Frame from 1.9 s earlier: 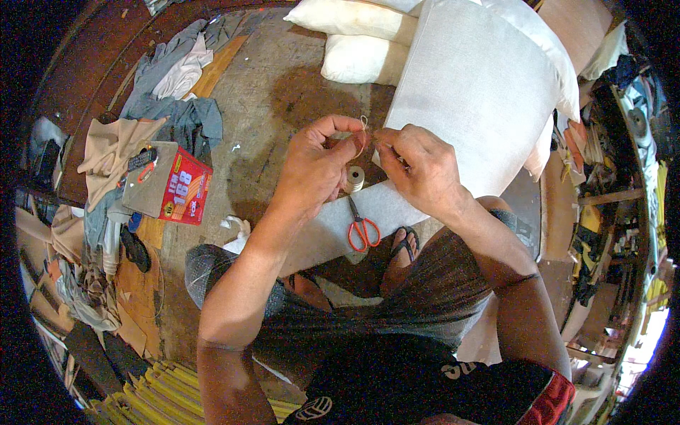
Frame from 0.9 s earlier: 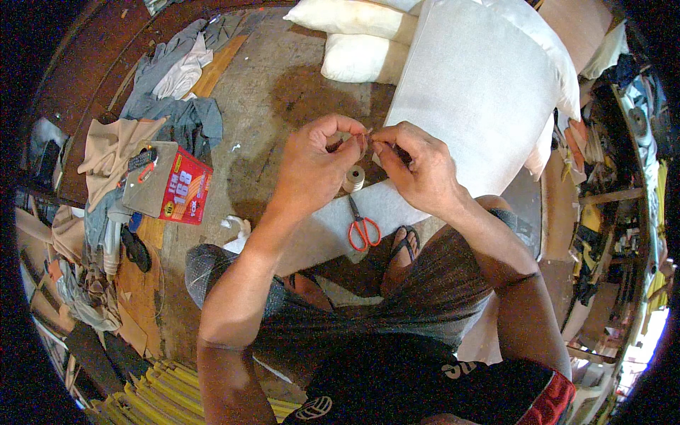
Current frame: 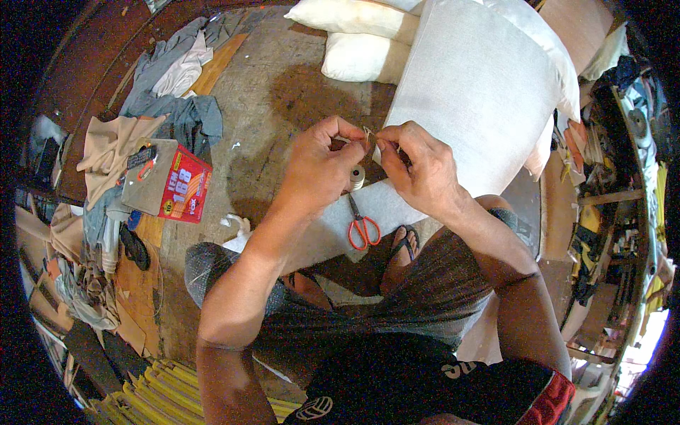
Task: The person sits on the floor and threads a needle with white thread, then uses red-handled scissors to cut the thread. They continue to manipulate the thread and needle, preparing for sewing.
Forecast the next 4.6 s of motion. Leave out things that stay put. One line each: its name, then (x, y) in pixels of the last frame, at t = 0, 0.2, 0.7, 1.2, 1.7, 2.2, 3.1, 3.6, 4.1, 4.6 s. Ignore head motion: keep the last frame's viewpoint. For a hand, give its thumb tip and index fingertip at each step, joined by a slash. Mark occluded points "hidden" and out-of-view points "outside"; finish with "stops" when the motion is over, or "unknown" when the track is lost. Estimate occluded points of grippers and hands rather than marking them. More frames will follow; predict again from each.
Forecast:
left hand: (360, 144)/(363, 139) (358, 143)/(363, 136) (357, 134)/(361, 131) (360, 139)/(363, 136) (347, 125)/(350, 123) (358, 141)/(366, 133) (358, 143)/(367, 140) (355, 146)/(363, 141) (358, 144)/(356, 146) (357, 139)/(355, 145)

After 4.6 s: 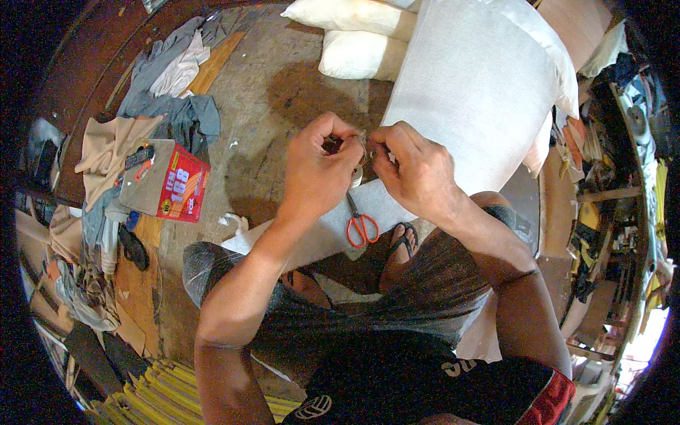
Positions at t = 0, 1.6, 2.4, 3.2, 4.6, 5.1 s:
white thread: (364, 138) (366, 137) (368, 142) (369, 144) (382, 124) (371, 134)
sewing needle: hidden (376, 128) hidden hidden (402, 109) (400, 111)
left hand: (354, 136)/(352, 142) (339, 126)/(349, 111) (356, 141)/(364, 134) (358, 138)/(360, 137) (368, 147)/(371, 146) (372, 138)/(367, 115)
right hand: (383, 153)/(380, 142) (389, 143)/(386, 131) (384, 147)/(382, 134) (383, 150)/(381, 140) (412, 121)/(413, 111) (413, 117)/(412, 112)

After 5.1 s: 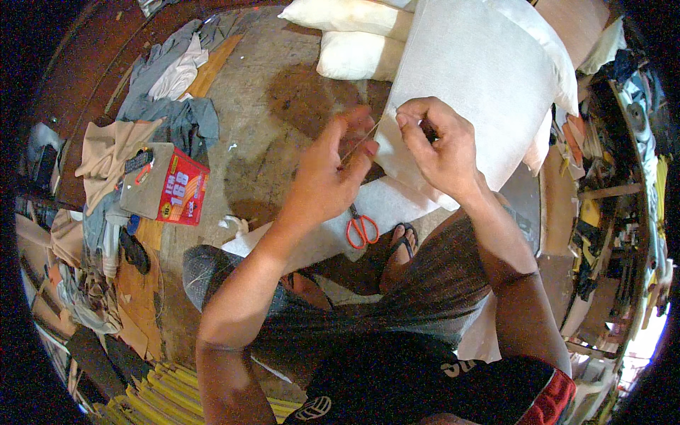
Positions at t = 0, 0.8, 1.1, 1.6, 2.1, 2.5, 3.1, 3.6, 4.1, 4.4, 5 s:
red-handled scissors: (359, 224) (359, 224) (359, 224) (359, 224) (359, 224) (359, 224) (359, 224) (358, 226) (350, 225) (347, 189) (347, 193)
white thread: (367, 136) (361, 106) (345, 107) (335, 96) (329, 57) (340, 129) (331, 154) (238, 119) (248, 113) (263, 118) (287, 124)
sewing needle: (395, 112) (405, 93) (433, 73) (502, 56) hidden hidden hidden (253, 138) (257, 130) (268, 141) (290, 148)
left hand: (368, 140)/(362, 116) (318, 127)/(324, 128) (289, 142)/(291, 136) (252, 140)/(257, 137) (154, 80)/(157, 74) (266, 132)/(268, 123) (319, 162)/(329, 152) (240, 126)/(248, 122) (252, 128)/(256, 113) (262, 136)/(258, 113) (286, 155)/(283, 126)
right hand: (409, 117)/(408, 113) (417, 102)/(416, 96) (442, 86)/(439, 80) (504, 64)/(499, 58) (518, 66)/(514, 54) (412, 103)/(408, 98) (343, 163)/(343, 155) (356, 231)/(359, 220) (355, 237)/(358, 221) (362, 205)/(357, 187) (341, 206)/(338, 212)

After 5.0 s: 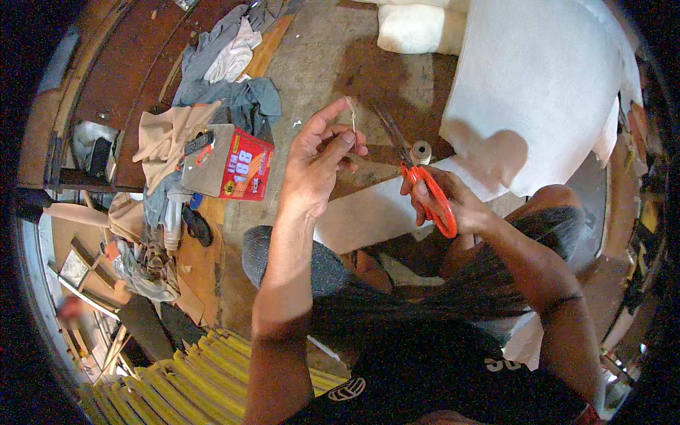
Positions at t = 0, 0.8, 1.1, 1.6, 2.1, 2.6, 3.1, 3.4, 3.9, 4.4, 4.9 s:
red-handled scissors: (414, 175) (406, 178) (411, 172) (412, 155) (414, 153) (411, 157) (411, 155) (422, 148) (411, 207) (404, 201) (404, 201)
white thread: (350, 103) (363, 114) (363, 117) (363, 117) (368, 122) (367, 120) (367, 124) (369, 126) (369, 141) (388, 155) (378, 128)
sewing needle: (354, 127) (374, 153) (368, 140) (368, 156) (370, 159) (371, 160) (373, 162) (375, 157) (375, 158) (392, 159) (405, 138)
left hand: (350, 136)/(346, 105) (373, 145)/(359, 107) (365, 142)/(359, 116) (359, 137)/(360, 119) (364, 140)/(365, 127) (362, 139)/(365, 130) (369, 141)/(368, 134) (372, 143)/(370, 122) (361, 134)/(363, 127) (386, 149)/(385, 147) (349, 126)/(355, 122)
right hand: (408, 189)/(406, 195) (401, 202)/(398, 194) (405, 195)/(412, 178) (411, 181)/(435, 141) (419, 175)/(434, 148) (415, 181)/(428, 143) (418, 174)/(429, 144) (422, 166)/(434, 144) (412, 212)/(420, 205) (399, 169)/(395, 160) (415, 155)/(410, 149)

